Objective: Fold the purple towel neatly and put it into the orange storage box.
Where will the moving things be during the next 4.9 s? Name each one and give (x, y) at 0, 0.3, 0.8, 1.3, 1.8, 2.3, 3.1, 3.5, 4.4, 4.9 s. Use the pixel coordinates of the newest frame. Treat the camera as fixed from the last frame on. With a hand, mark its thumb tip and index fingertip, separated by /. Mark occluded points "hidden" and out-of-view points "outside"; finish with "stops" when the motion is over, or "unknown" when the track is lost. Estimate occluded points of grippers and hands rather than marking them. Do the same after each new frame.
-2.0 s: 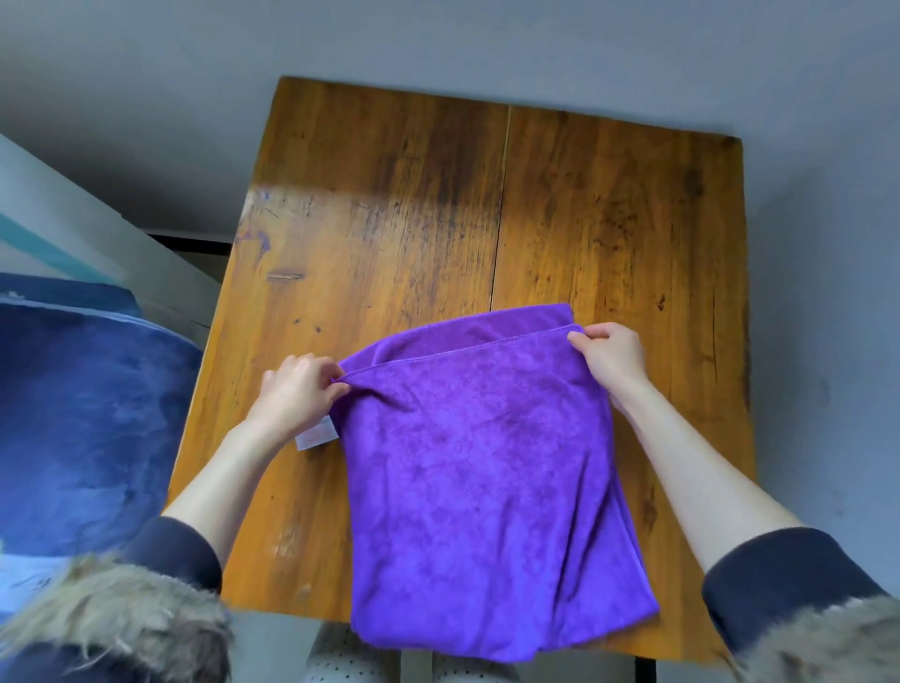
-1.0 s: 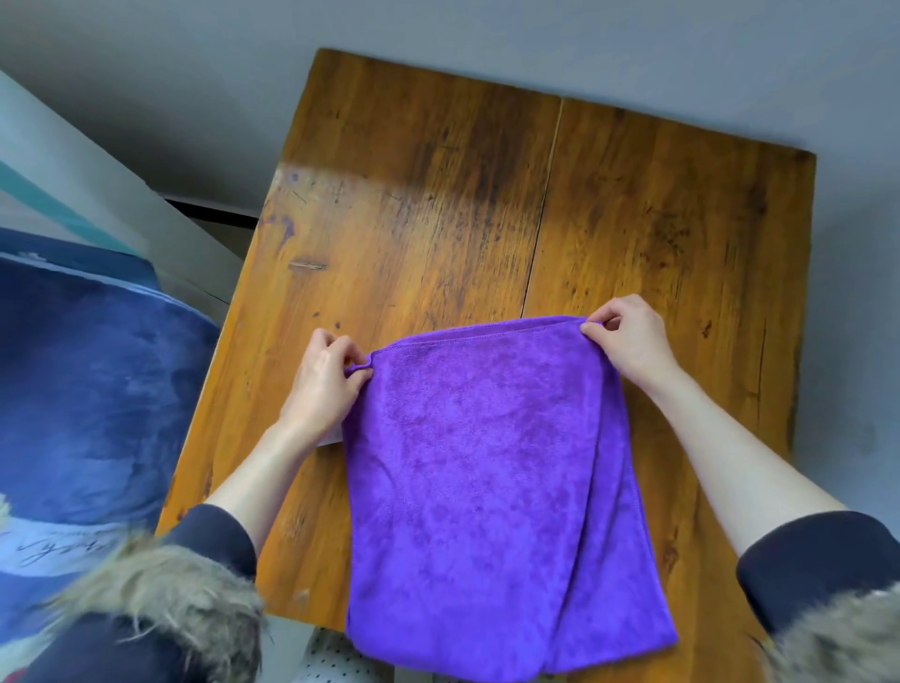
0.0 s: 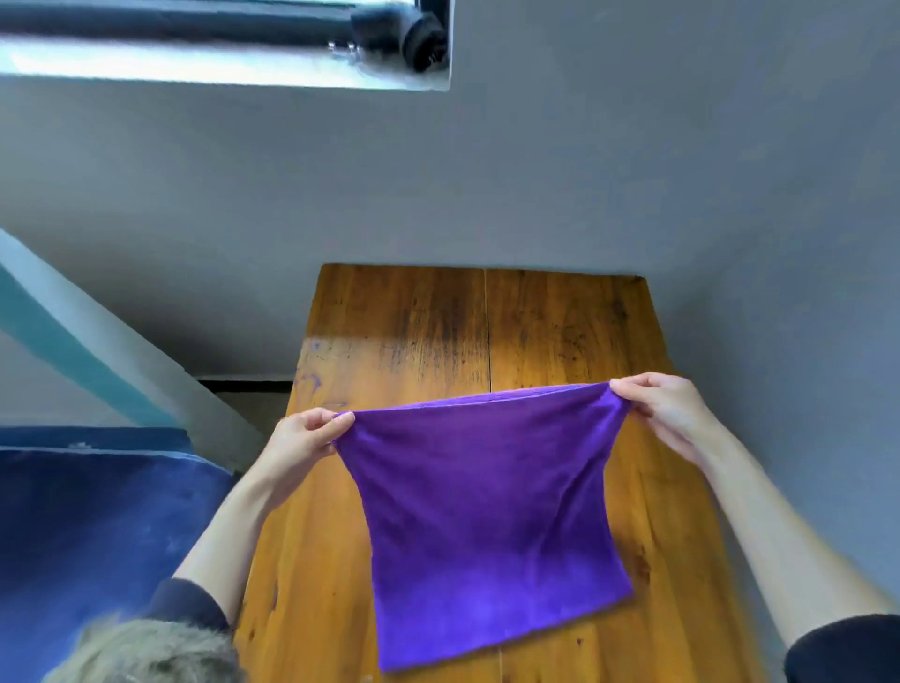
purple towel: (489, 514) (471, 370) (534, 228) (523, 280) (501, 262) (490, 330) (496, 401) (497, 502) (499, 490) (495, 479)
left hand: (355, 415)/(350, 431) (299, 267)/(287, 284) outside (174, 18)/(152, 17) (196, 52)/(177, 56) (299, 185)/(312, 188) (355, 416)/(368, 421) (362, 560)/(368, 570) (381, 441)/(392, 445) (393, 408)/(401, 410)
right hand: (607, 386)/(607, 390) (687, 305)/(692, 309) outside outside (812, 96)/(808, 71) (689, 205)/(685, 212) (652, 413)/(646, 412) (629, 576)/(629, 584) (621, 472)/(614, 474) (594, 431)/(590, 431)

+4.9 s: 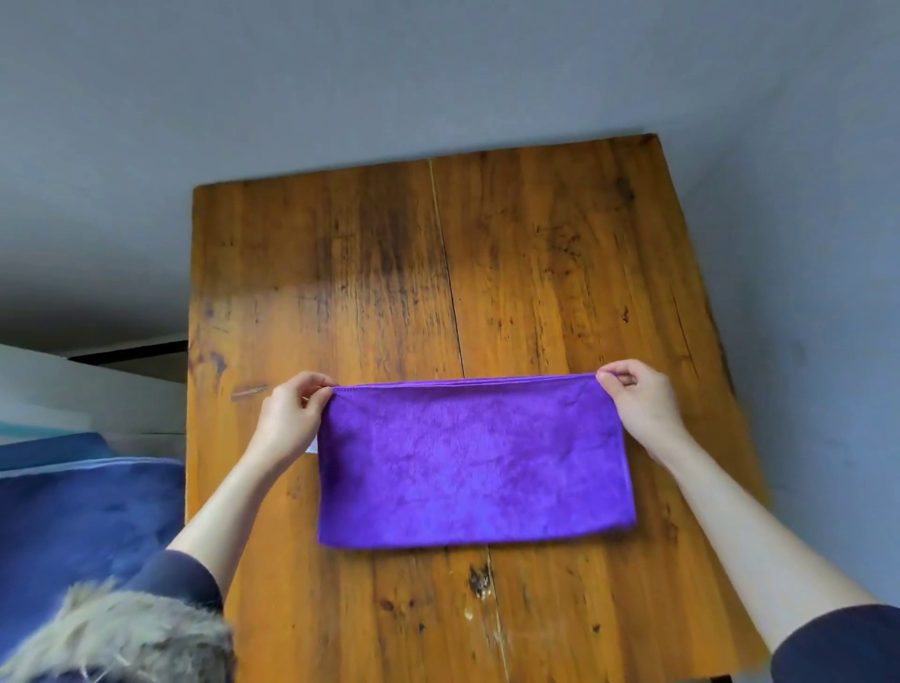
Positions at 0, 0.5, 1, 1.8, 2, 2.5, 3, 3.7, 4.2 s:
purple towel: (475, 462) (470, 463) (470, 463) (470, 463) (473, 466) (432, 427) (475, 440) (512, 426) (511, 427)
left hand: (326, 387)/(337, 390) (432, 436)/(427, 393) (398, 441)/(393, 396) (331, 468)/(312, 469) (334, 466)/(316, 468) (293, 402)/(289, 414) (374, 389)/(372, 394) (560, 419)/(546, 414) (468, 448)/(459, 411)
right hand: (601, 373)/(595, 372) (487, 434)/(491, 394) (560, 424)/(576, 385) (449, 507)/(462, 459) (450, 502)/(465, 458) (403, 458)/(420, 408) (525, 471)/(519, 441) (595, 461)/(574, 445) (548, 441)/(565, 432)

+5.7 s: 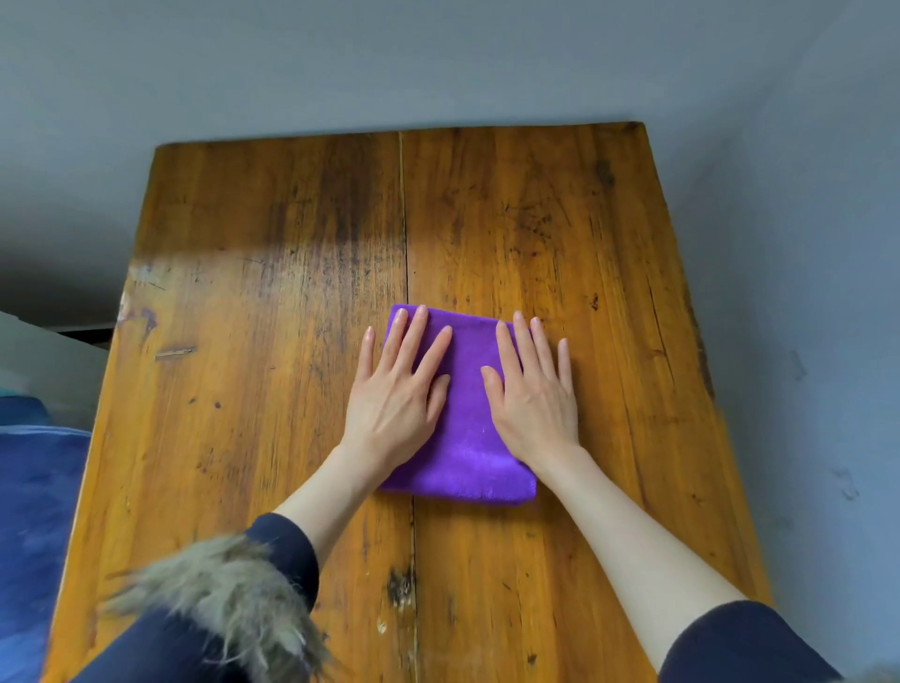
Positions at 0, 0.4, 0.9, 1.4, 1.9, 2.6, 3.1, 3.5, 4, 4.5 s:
purple towel: (461, 406) (461, 406) (453, 412) (409, 527) outside outside outside outside outside outside
left hand: (440, 378)/(439, 336) (392, 390)/(385, 349) (389, 401)/(374, 390) (338, 545)/(329, 537) outside unknown
right hand: (487, 366)/(502, 326) (522, 388)/(533, 355) (512, 402)/(524, 414) (465, 498)/(474, 485) outside outside outside outside outside outside

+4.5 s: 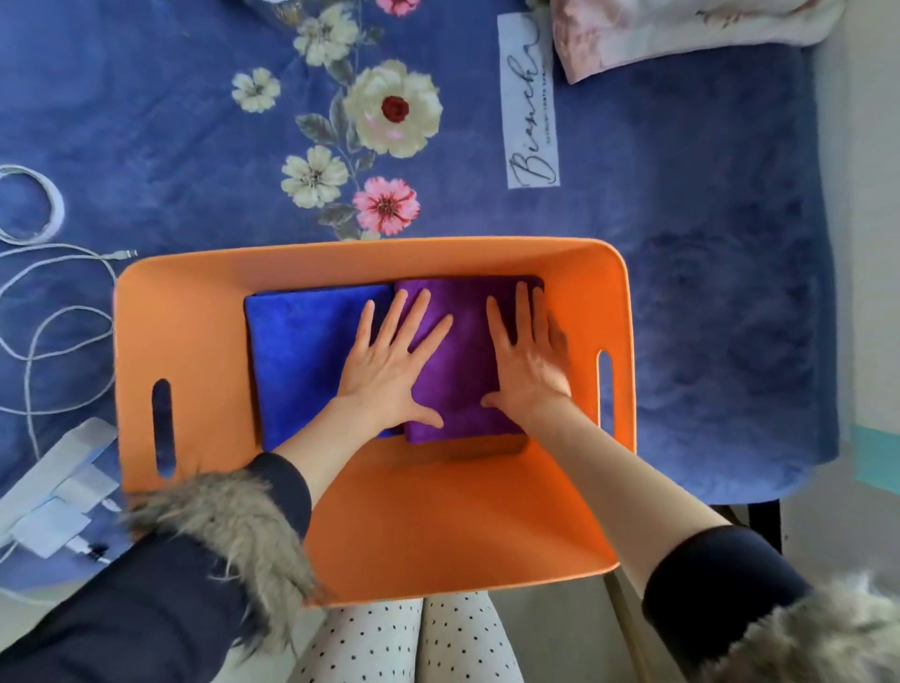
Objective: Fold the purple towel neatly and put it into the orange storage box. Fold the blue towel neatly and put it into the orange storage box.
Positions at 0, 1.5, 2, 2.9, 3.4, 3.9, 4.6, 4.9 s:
left hand: (446, 416)/(445, 309) outside unknown
right hand: (482, 393)/(496, 292) outside outside unknown

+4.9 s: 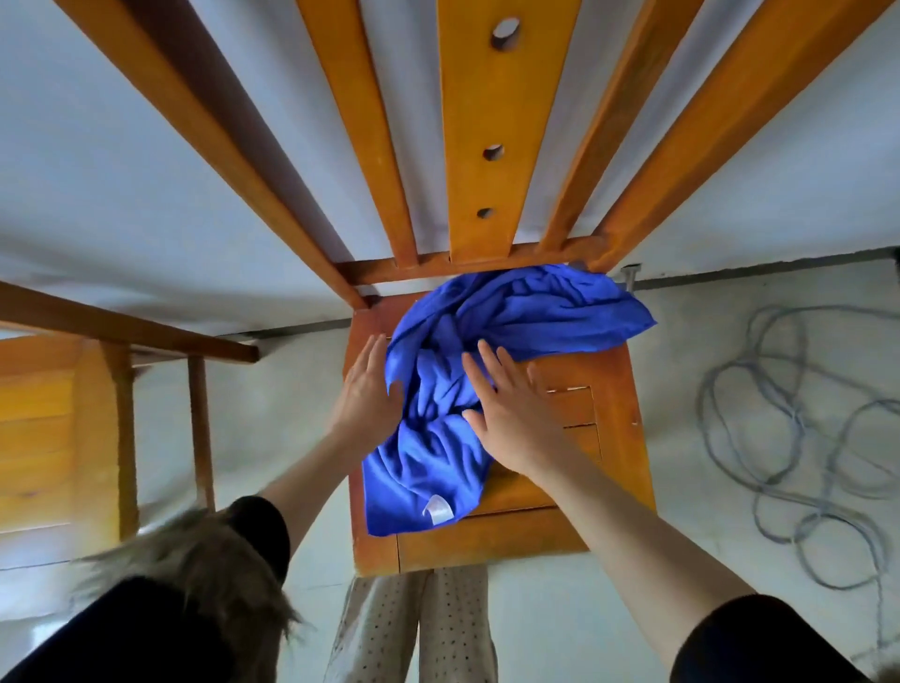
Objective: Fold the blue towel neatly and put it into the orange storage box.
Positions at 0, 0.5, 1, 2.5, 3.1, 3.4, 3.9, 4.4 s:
blue towel: (447, 383) (459, 385) (370, 443) hidden hidden hidden hidden outside
left hand: (392, 383)/(381, 337) (424, 363)/(412, 376) (253, 403)/(235, 434) unknown
right hand: (464, 405)/(467, 346) (484, 388)/(498, 351) (441, 322)/(439, 303) unknown

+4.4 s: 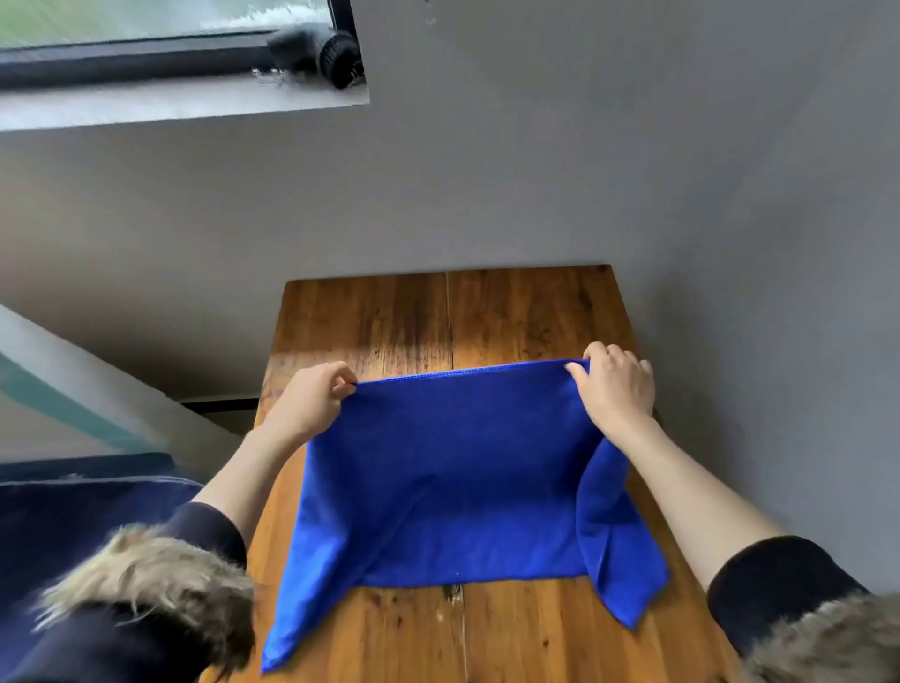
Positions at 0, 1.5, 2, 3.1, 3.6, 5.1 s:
blue towel: (467, 482) (426, 428) (442, 441) (419, 447) (408, 450) (432, 457)
left hand: (337, 380)/(350, 385) (332, 358)/(329, 361) (309, 359)/(302, 341) (272, 465)/(267, 467) (240, 468)/(236, 452) (535, 512)/(534, 450)
right hand: (574, 354)/(591, 355) (377, 475)/(416, 418) (378, 476)/(416, 417) (336, 514)/(353, 462) (323, 576)/(338, 541) (600, 457)/(606, 456)

